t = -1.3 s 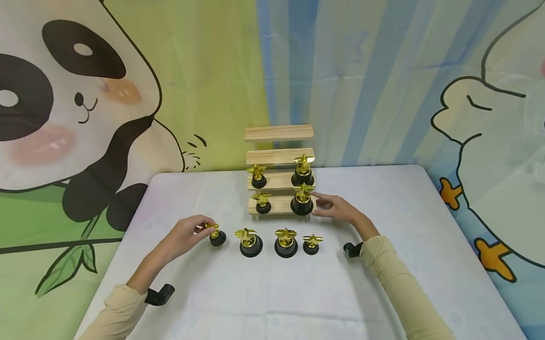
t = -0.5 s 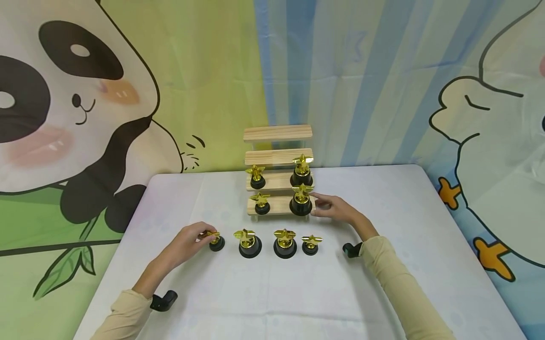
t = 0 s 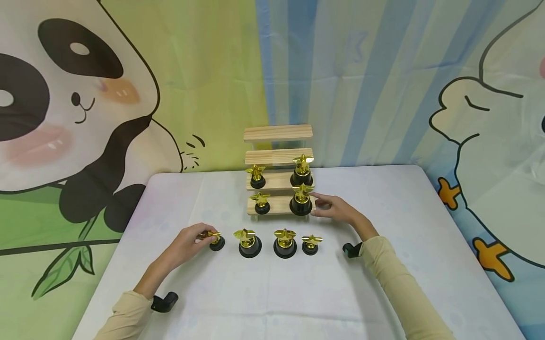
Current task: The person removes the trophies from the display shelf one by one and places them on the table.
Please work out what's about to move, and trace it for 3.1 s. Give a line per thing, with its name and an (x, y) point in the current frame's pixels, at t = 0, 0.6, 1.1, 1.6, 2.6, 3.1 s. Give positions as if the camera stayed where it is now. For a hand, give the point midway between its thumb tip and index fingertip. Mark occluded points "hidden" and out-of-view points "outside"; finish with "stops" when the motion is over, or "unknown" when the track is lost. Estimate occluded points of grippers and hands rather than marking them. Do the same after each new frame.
left hand: (213, 239) (213, 240) (197, 228) (190, 212) (239, 163) (287, 145)

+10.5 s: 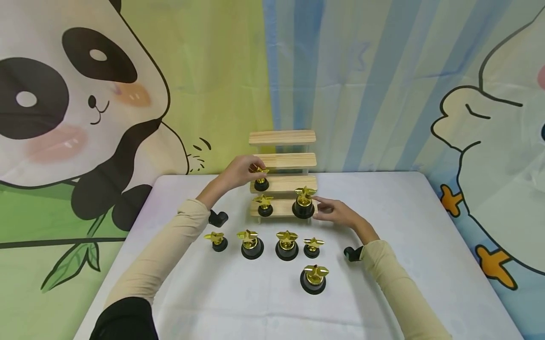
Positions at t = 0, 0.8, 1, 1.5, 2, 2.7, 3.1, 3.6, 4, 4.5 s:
small gold star trophy: (261, 179) (262, 180) (260, 172) (256, 183) (269, 231) (277, 273) (280, 279) stops
left hand: (263, 174) (262, 174) (259, 167) (253, 178) (268, 230) (281, 274) (284, 281) (284, 282) (284, 282) (266, 282)

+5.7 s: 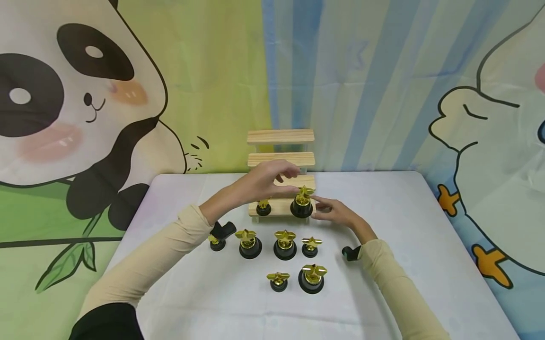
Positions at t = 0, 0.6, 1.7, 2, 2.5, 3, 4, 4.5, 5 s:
large gold star trophy: (302, 203) (302, 203) (302, 201) (302, 193) (275, 208) (235, 244) (239, 278) stops
left hand: (296, 184) (309, 187) (308, 192) (304, 184) (273, 200) (230, 240) (237, 277) (239, 277) (225, 217)

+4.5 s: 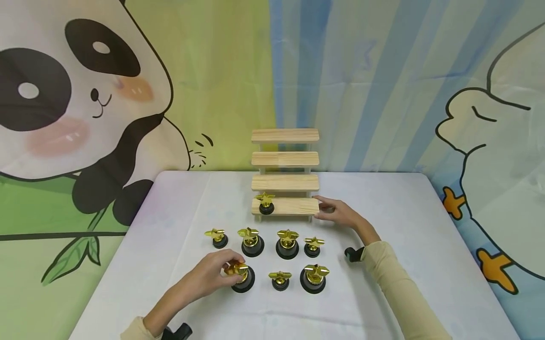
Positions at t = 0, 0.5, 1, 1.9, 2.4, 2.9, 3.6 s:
small gold star trophy: (267, 204) (267, 204) (267, 204) (266, 204) (254, 199) (214, 236) (201, 275)
left hand: (241, 275) (229, 215) (257, 189) (266, 200) (247, 197) (203, 236) (194, 277)

